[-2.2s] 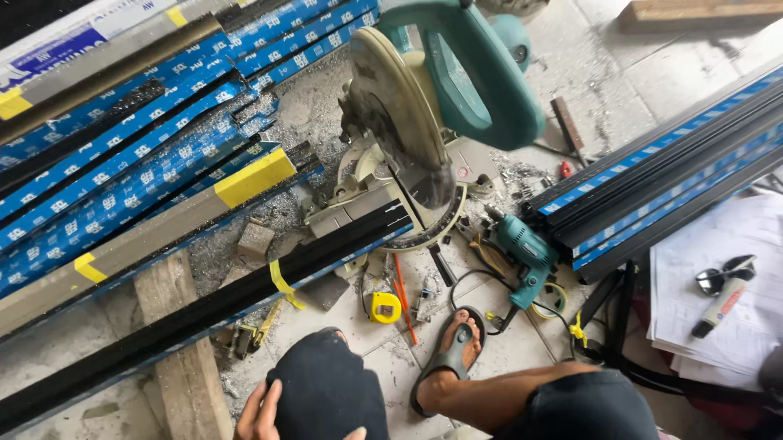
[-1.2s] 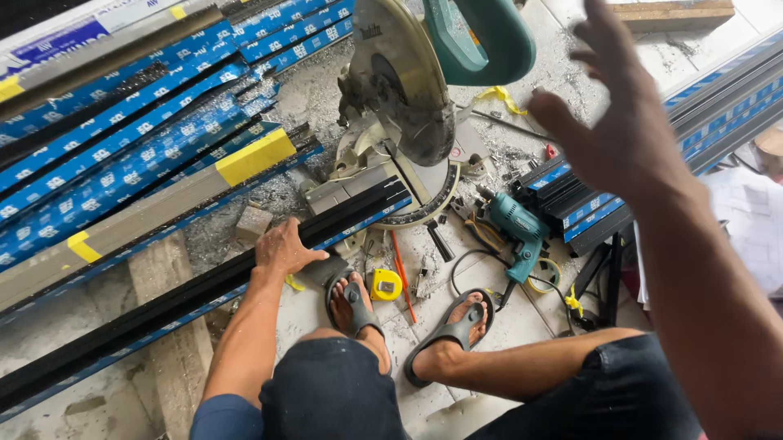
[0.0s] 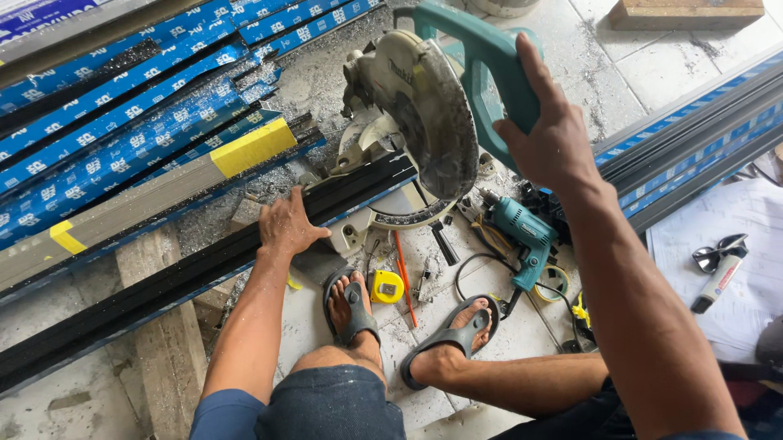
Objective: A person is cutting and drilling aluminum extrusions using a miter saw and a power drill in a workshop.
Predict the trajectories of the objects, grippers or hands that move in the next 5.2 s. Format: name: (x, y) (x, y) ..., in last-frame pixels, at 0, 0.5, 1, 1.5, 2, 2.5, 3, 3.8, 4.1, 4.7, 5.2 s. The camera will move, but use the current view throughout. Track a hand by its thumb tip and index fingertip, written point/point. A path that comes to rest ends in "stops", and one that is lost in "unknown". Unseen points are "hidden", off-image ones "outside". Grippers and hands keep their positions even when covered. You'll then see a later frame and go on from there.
right hand: (499, 126)/(523, 38) (498, 146)/(531, 68) (497, 149)/(529, 76) (498, 153)/(530, 84) stops

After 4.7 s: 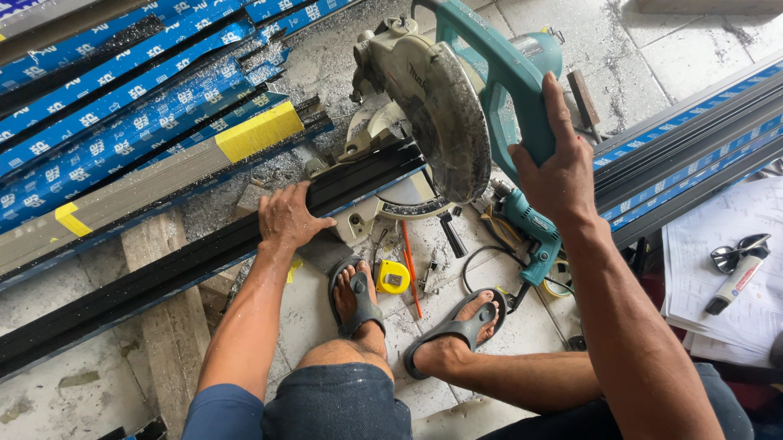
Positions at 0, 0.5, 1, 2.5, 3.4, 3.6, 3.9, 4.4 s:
left hand: (334, 223)/(308, 183) (337, 222)/(308, 181) (339, 220)/(308, 181) (344, 220)/(308, 183) (351, 214)/(306, 151) (354, 212)/(310, 149) stops

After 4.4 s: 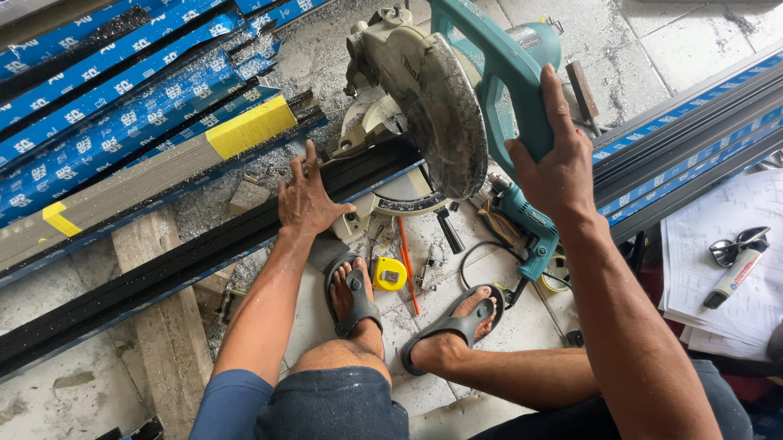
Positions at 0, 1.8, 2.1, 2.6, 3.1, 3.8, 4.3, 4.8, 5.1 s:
long black aluminum extrusion bundle: (214, 248) (174, 298) (173, 291) (168, 292) (170, 294) stops
short black aluminum profile offcut: (428, 271) (428, 271) (428, 271) (400, 191) (366, 197) (367, 198) (365, 203) stops
left hand: (355, 207)/(309, 142) (335, 263)/(311, 211) (361, 250)/(345, 199) (380, 243)/(360, 184) (380, 228)/(349, 174) (376, 226)/(351, 176) (374, 228)/(356, 181) stops

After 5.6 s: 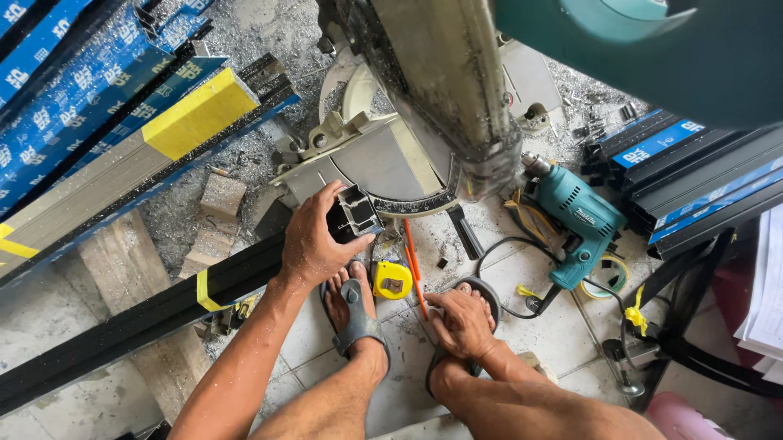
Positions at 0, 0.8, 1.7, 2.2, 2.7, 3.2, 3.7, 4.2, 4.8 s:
long black aluminum extrusion bundle: (144, 318) (143, 325) (146, 328) (140, 323) (184, 274) (183, 265) (186, 259) stops
miter saw with teal handle: (434, 86) (434, 86) (434, 86) (421, 40) (428, 57) (441, 92) (434, 99) stops
short black aluminum profile offcut: (355, 213) (354, 215) (424, 300) (419, 334) stops
left hand: (371, 237)/(340, 181) (370, 238)/(343, 186) (419, 320)/(436, 281) (270, 290)/(234, 238) (328, 220)/(276, 175) (335, 211)/(272, 159) (339, 208)/(280, 168) (340, 206)/(278, 157) (340, 205)/(278, 154)
right hand: (432, 314)/(426, 300) (432, 312)/(425, 299) (642, 264)/(681, 263) outside outside (587, 153)/outside (577, 171)/outside (572, 169)/(685, 9) (574, 172)/(680, 17)

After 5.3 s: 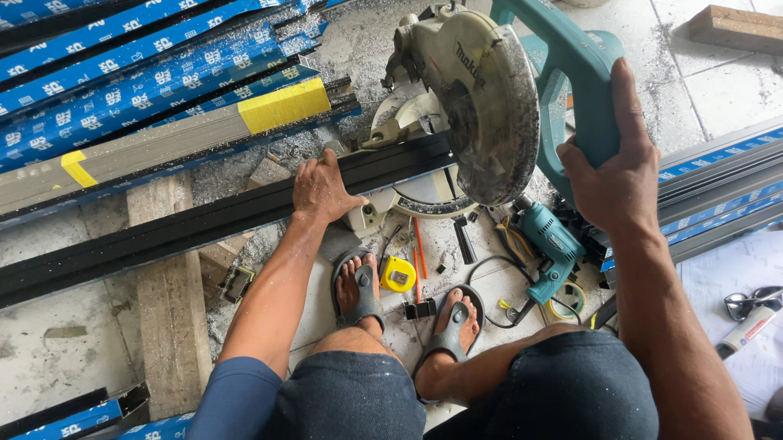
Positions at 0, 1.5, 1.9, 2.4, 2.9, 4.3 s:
right hand: (567, 149)/(624, 64) (562, 158)/(619, 86) (562, 160)/(616, 91) (562, 162)/(616, 93) stops

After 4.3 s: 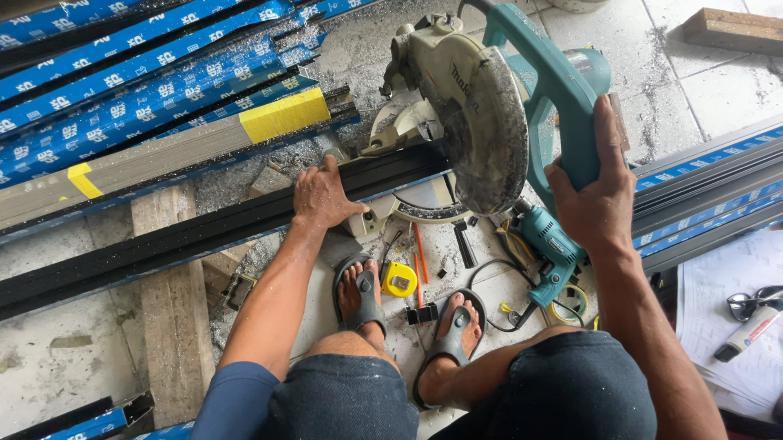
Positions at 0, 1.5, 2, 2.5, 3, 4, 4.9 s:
long black aluminum extrusion bundle: (232, 224) (239, 238) (206, 264) (199, 271) (199, 271) (207, 261) (197, 269)
miter saw with teal handle: (482, 120) hidden hidden (491, 103) stops
short black aluminum profile offcut: (422, 314) (422, 314) (422, 314) (422, 314) (416, 314) (435, 201) (404, 209)
left hand: (367, 210)/(329, 157) (349, 235)/(318, 187) (317, 264)/(291, 225) (407, 309)/(408, 288) (410, 296)/(405, 286) (418, 243)/(407, 183) (407, 236)/(395, 180)

